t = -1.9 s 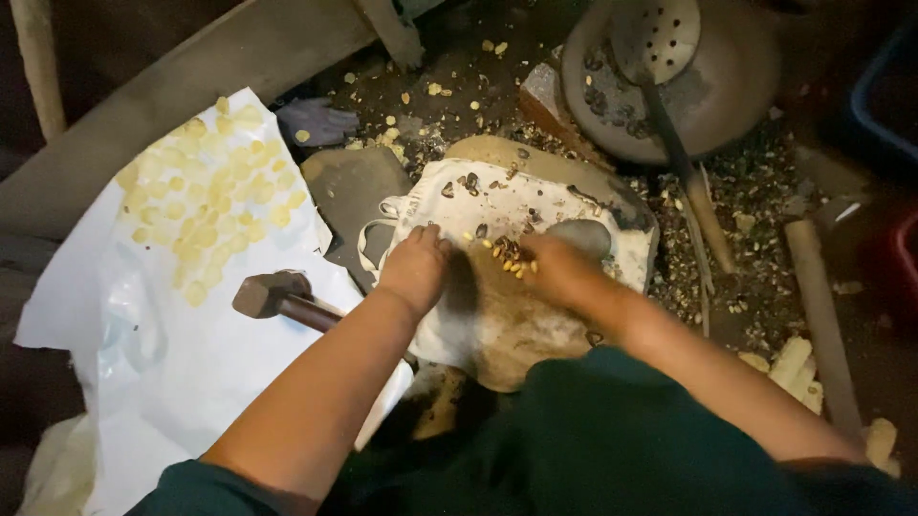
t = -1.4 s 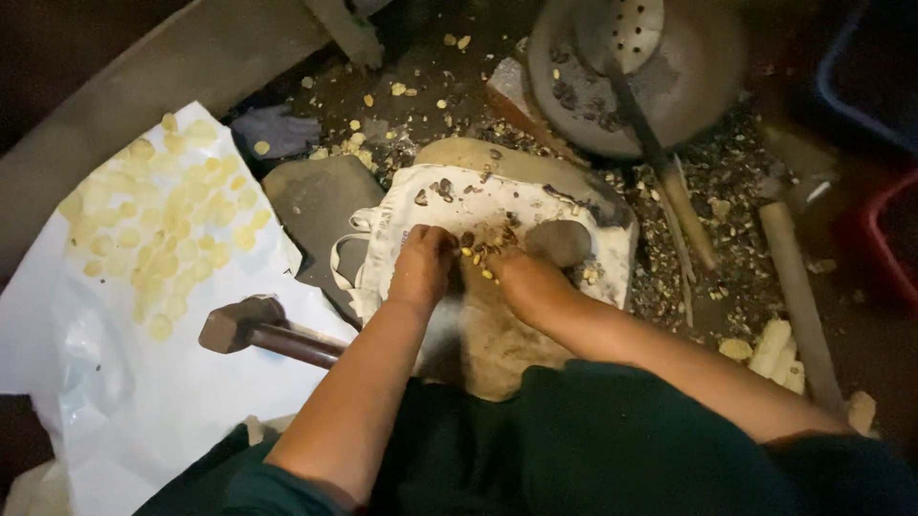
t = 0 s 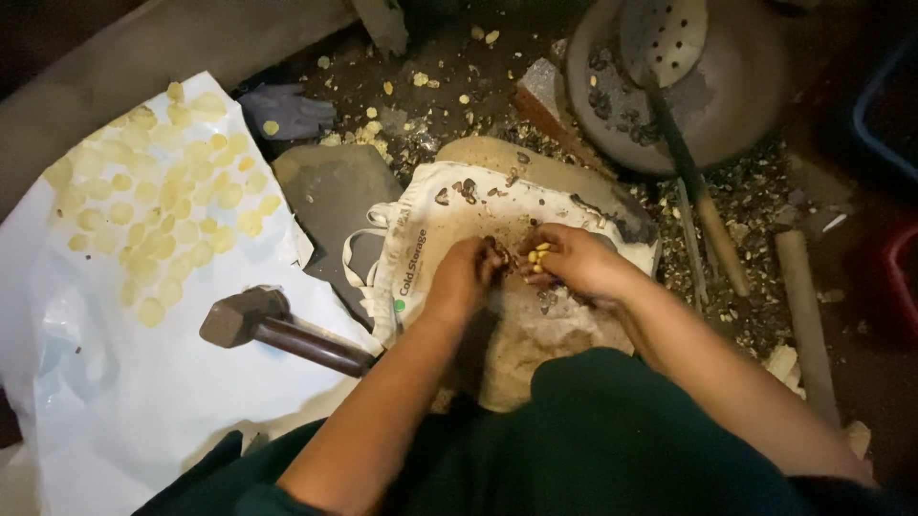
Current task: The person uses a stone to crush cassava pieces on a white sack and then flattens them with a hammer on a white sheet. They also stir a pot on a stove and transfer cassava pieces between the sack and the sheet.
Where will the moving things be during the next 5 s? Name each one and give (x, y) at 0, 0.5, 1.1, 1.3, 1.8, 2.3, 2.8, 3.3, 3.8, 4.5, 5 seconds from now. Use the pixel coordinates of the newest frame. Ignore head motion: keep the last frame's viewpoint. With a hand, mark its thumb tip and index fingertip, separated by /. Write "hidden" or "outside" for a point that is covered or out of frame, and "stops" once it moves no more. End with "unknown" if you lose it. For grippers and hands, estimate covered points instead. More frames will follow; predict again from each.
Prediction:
metal hammer with brown handle: (265, 327) (265, 327) (243, 305) (277, 291) (186, 255) (219, 246) (197, 244) (74, 218) (140, 250) (117, 240) outside
round grey stone: (600, 245) (557, 251) (573, 257) stops
handful of yellow cassava pieces: (536, 258) (381, 208) (218, 284) (217, 280) (215, 270) hidden hidden hidden (173, 329) hidden hidden
left hand: (487, 265)/(495, 256) (398, 168)/(408, 191) (229, 281)/(228, 273) (224, 283)/(227, 275) (232, 272)/(224, 266) (199, 299)/(187, 287) (182, 312)/(175, 301) (220, 285)/(215, 270) (199, 332)/(175, 318) (179, 306)/(164, 304) (174, 317)/(136, 298)
right hand: (538, 269)/(519, 250) (513, 261)/(494, 245) (274, 338)/(291, 310) (289, 316)/(316, 294) (205, 293)/(247, 270) (236, 271)/(271, 246) (210, 272)/(247, 238) (130, 255)/(147, 241) (164, 281)/(204, 257) (163, 278)/(167, 264) (53, 304)/(87, 290)

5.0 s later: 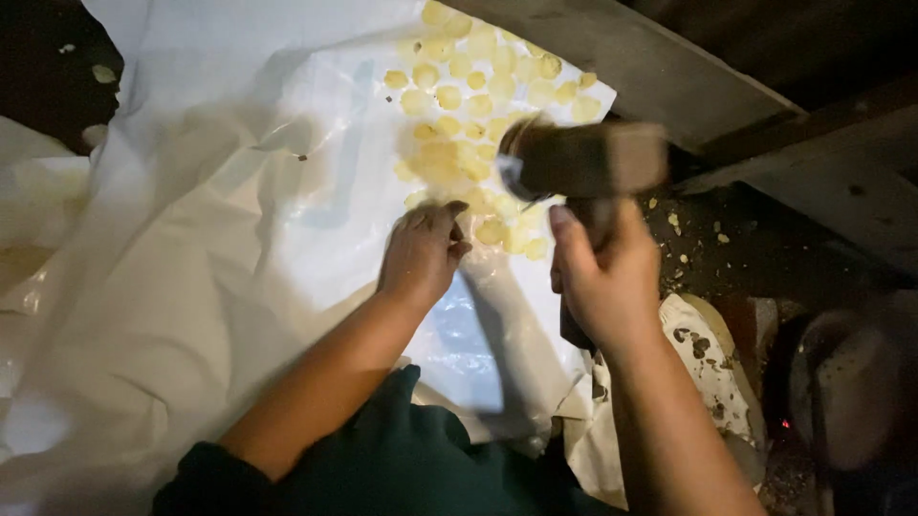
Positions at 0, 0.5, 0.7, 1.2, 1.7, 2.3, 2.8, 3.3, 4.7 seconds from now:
metal hammer with brown handle: (585, 172) (493, 227) (493, 227) (563, 188) (466, 196) (522, 167) (428, 192) (509, 322) (565, 271)
handful of yellow cassava pieces: hidden (410, 253) (402, 253) (430, 239) (414, 239) (393, 239) hidden hidden hidden
left hand: (460, 243)/(461, 204) (412, 251)/(412, 237) (406, 252)/(409, 241) (428, 237)/(426, 230) (379, 249)/(386, 235) (382, 246)/(371, 212) (377, 272)/(358, 252) (381, 273)/(375, 266) (484, 277)/(479, 259)
right hand: (550, 217)/(566, 225) (484, 245)/(509, 249) (482, 247)/(508, 248) (498, 235)/(514, 243) (453, 238)/(482, 240) (447, 230)/(459, 231) (414, 238)/(451, 229) (498, 354)/(526, 336) (552, 316)/(559, 306)

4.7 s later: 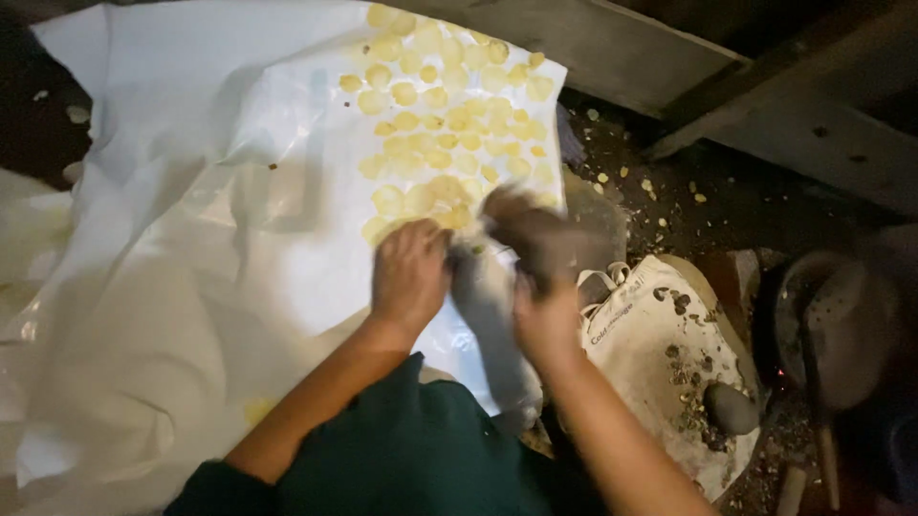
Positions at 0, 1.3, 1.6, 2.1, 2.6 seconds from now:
metal hammer with brown handle: (534, 241) (469, 246) (486, 226) (563, 173) (433, 244)
left hand: (458, 258)/(451, 241) (399, 262)/(400, 257) (394, 263)/(400, 251) (409, 259)/(398, 221) (360, 254)/(354, 228)
right hand: (526, 285)/(532, 275) (466, 285)/(493, 280) (469, 260)/(495, 258) (504, 233)/(516, 250) (432, 269)/(460, 271)

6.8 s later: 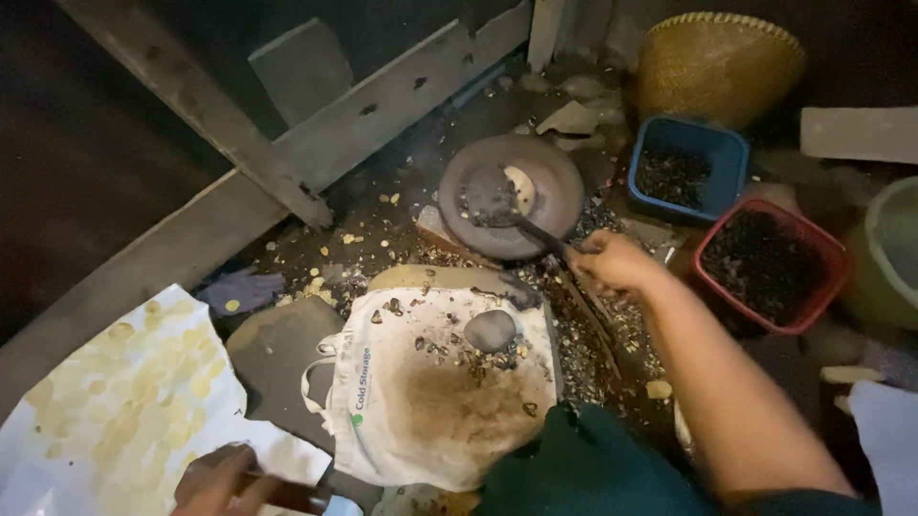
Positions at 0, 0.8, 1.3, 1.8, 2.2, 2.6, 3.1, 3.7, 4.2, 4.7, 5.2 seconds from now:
metal hammer with brown handle: (251, 480) (235, 465) stops
long-handled slotted ladle: (538, 234) (528, 221) (519, 224) (514, 234) (505, 230) (507, 228) (508, 221) (504, 226) (509, 224) (514, 224) (511, 232)
left hand: (313, 484)/(291, 454) (462, 376)/(449, 380) stops
right hand: (572, 259)/(581, 254) (576, 263)/(581, 256) (593, 269)/(599, 254) (601, 279)/(603, 274) (590, 277)/(588, 265) (586, 277)/(591, 262) (595, 271)/(597, 261) (596, 268)/(597, 259) (606, 269)/(607, 262) (613, 273)/(613, 262) (621, 273)/(626, 255)

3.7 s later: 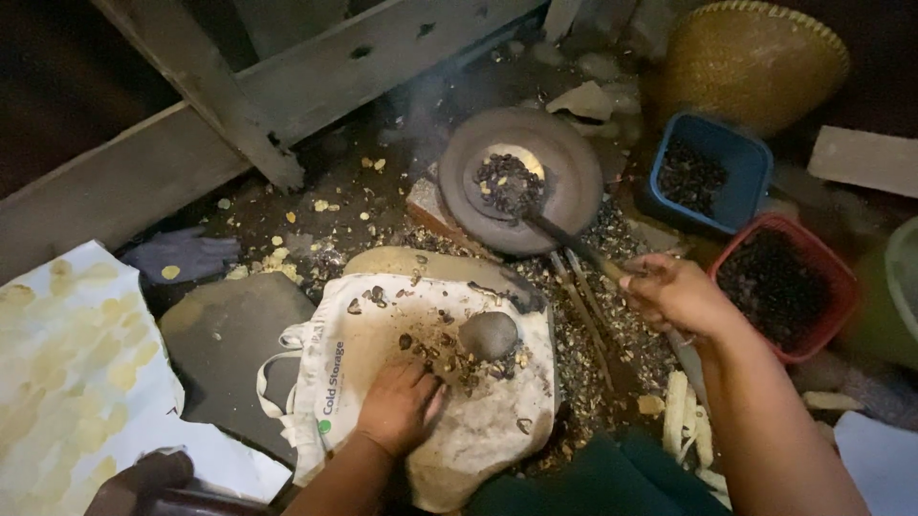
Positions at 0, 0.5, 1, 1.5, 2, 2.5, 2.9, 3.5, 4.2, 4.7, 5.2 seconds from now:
long-handled slotted ladle: (552, 231) (557, 228) (563, 228) (556, 237) (551, 249) (557, 240) (573, 219) (556, 226) (559, 238) stops
handful of dark roasted pieces: hidden hidden hidden hidden hidden hidden hidden (513, 178) (515, 202) (495, 188) (499, 199)
left hand: (447, 387)/(437, 388) (447, 388)/(433, 389) (447, 388)/(433, 390) (447, 389)/(435, 391) (449, 385)/(433, 388) (448, 387)/(432, 391) (448, 387)/(435, 391) (446, 388)/(433, 392) (413, 322)/(409, 320) (398, 311)/(400, 317) (405, 301)/(416, 300)
right hand: (620, 281)/(620, 270) (629, 282)/(628, 274) (636, 288)/(633, 274) (645, 290)/(648, 267) (623, 299)/(615, 291) (637, 290)/(636, 292) (635, 266)/(639, 255) (622, 283)/(622, 268) (519, 206)/(531, 198) (493, 201)/(506, 186) (495, 226)/(507, 203)

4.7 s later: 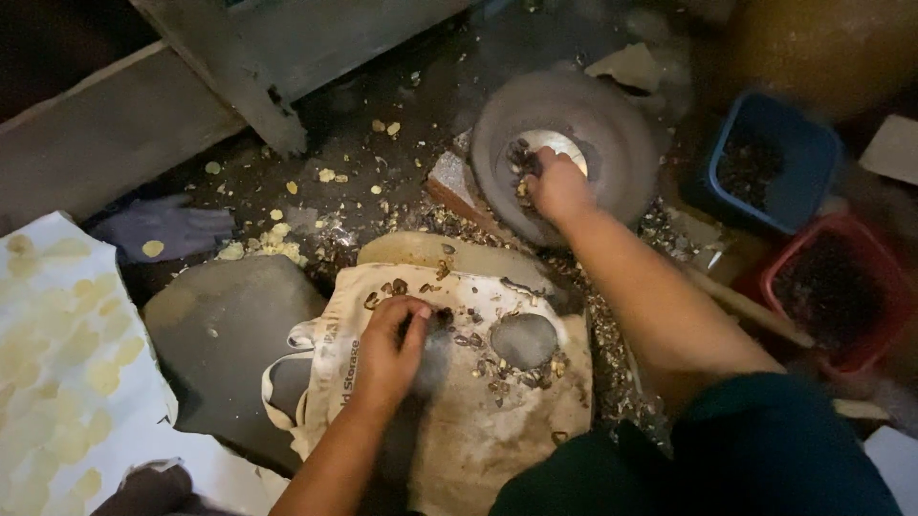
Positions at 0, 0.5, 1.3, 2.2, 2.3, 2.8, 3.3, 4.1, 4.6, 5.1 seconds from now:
round grey stone: (524, 340) (524, 340) (518, 332) (454, 371) (455, 372) (458, 359) (470, 368) (452, 349) (435, 364) (444, 339)
handful of dark roasted pieces: (531, 166) (531, 178) (461, 354) (429, 356) (422, 358) (425, 359) (427, 360) (417, 364) stops
left hand: (426, 311)/(427, 316) (436, 301)/(447, 299) (453, 371)/(456, 354) (430, 367)/(431, 354) (425, 369)/(420, 349) (443, 373)/(435, 352) (433, 367)/(426, 356) (421, 370)/(415, 356) (418, 382)/(413, 363) (413, 367)/(414, 358)
right hand: (526, 180)/(541, 163) (525, 208)/(538, 182) (517, 369)/(518, 315) (463, 398)/(450, 355) (458, 394)/(452, 350) (461, 388)/(458, 345) (472, 388)/(467, 342) (452, 371)/(459, 330) (447, 388)/(434, 347) (446, 370)/(448, 329)

